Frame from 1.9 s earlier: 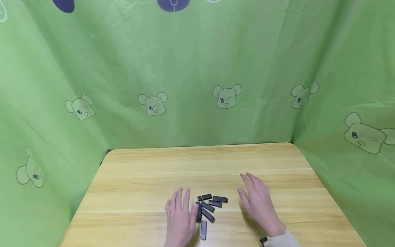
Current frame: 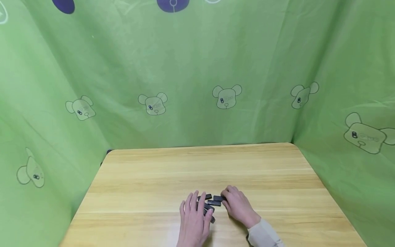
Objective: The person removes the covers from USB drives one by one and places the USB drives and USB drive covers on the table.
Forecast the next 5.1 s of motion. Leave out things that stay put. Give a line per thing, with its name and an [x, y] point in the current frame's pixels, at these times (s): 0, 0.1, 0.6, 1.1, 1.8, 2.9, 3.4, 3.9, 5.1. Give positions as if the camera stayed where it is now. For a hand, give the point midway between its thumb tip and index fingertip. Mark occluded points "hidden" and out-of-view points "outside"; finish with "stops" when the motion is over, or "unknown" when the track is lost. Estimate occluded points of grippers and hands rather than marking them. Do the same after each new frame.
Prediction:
black USB drive: [220, 198] [220, 198] [223, 195] [226, 191] [229, 181] [224, 181] [216, 184] [213, 189] [210, 197]
small black USB cap: [215, 198] [216, 197] [219, 194] [220, 191] [223, 184] [222, 188] [211, 189] [206, 190] hidden
left hand: [217, 200] [216, 199] [214, 199] [213, 198] [212, 195] [221, 193] [221, 190] [216, 189] [217, 191]
right hand: [231, 197] [232, 198] [235, 195] [235, 191] [237, 180] [235, 175] [229, 177] [226, 188] [221, 205]

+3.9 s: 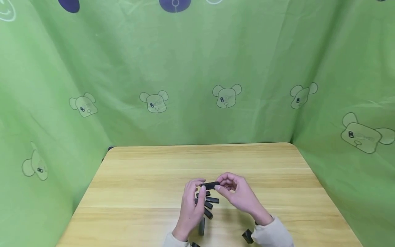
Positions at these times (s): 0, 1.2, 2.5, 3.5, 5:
black USB drive: [211, 185] [208, 193] [222, 196] [240, 158] [255, 158]
small black USB cap: [204, 186] hidden [166, 165] [162, 164] [155, 161]
left hand: [215, 185] [215, 188] [175, 167] [170, 164] [164, 162]
right hand: [225, 184] [219, 201] [233, 204] [250, 160] [264, 158]

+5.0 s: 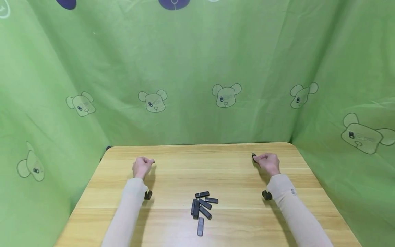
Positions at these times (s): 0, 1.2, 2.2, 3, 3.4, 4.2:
right hand: [264, 158] [267, 160] [246, 161] [248, 175] [250, 175] [245, 175]

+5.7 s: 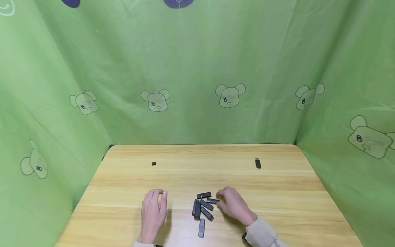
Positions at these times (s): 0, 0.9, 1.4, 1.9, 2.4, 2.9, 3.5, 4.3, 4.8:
black USB drive: [214, 201] [216, 199] [221, 182] [221, 176] [215, 176] [209, 181] [206, 187] [204, 194] [210, 185]
small black USB cap: [209, 200] [212, 197] [217, 178] [217, 172] [211, 172] [205, 178] [202, 182] [186, 176] [177, 173]
left hand: [175, 191] [176, 191] [178, 185] [187, 180] [203, 178] [213, 179] [214, 181] unknown
right hand: [226, 200] [228, 200] [232, 185] [231, 179] [226, 180] [220, 186] [215, 190] [216, 197] [221, 190]

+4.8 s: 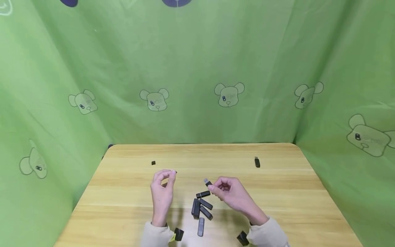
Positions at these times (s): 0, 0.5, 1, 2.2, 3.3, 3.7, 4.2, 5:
black USB drive: [209, 184] [227, 161] [243, 151] [249, 161] stops
small black USB cap: [176, 172] [182, 177] [182, 178] [184, 181] [183, 180] [178, 171] [170, 162] [162, 161]
left hand: [185, 171] [191, 176] [193, 179] [195, 182] [193, 181] [188, 172] [180, 163] [171, 162]
right hand: [220, 189] [238, 167] [253, 156] [258, 165] [259, 165] [258, 160] [250, 158] [231, 182]

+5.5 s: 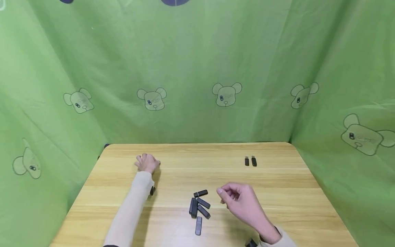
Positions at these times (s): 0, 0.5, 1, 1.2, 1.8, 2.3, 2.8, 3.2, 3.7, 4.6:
left hand: [168, 163] [167, 163] [166, 164] [166, 164] [164, 155] [165, 161] [168, 176] [172, 186] [174, 191] [175, 191]
right hand: [226, 193] [230, 196] [233, 195] [233, 195] [235, 192] [236, 184] [229, 182] [220, 182] [215, 185] [217, 190]

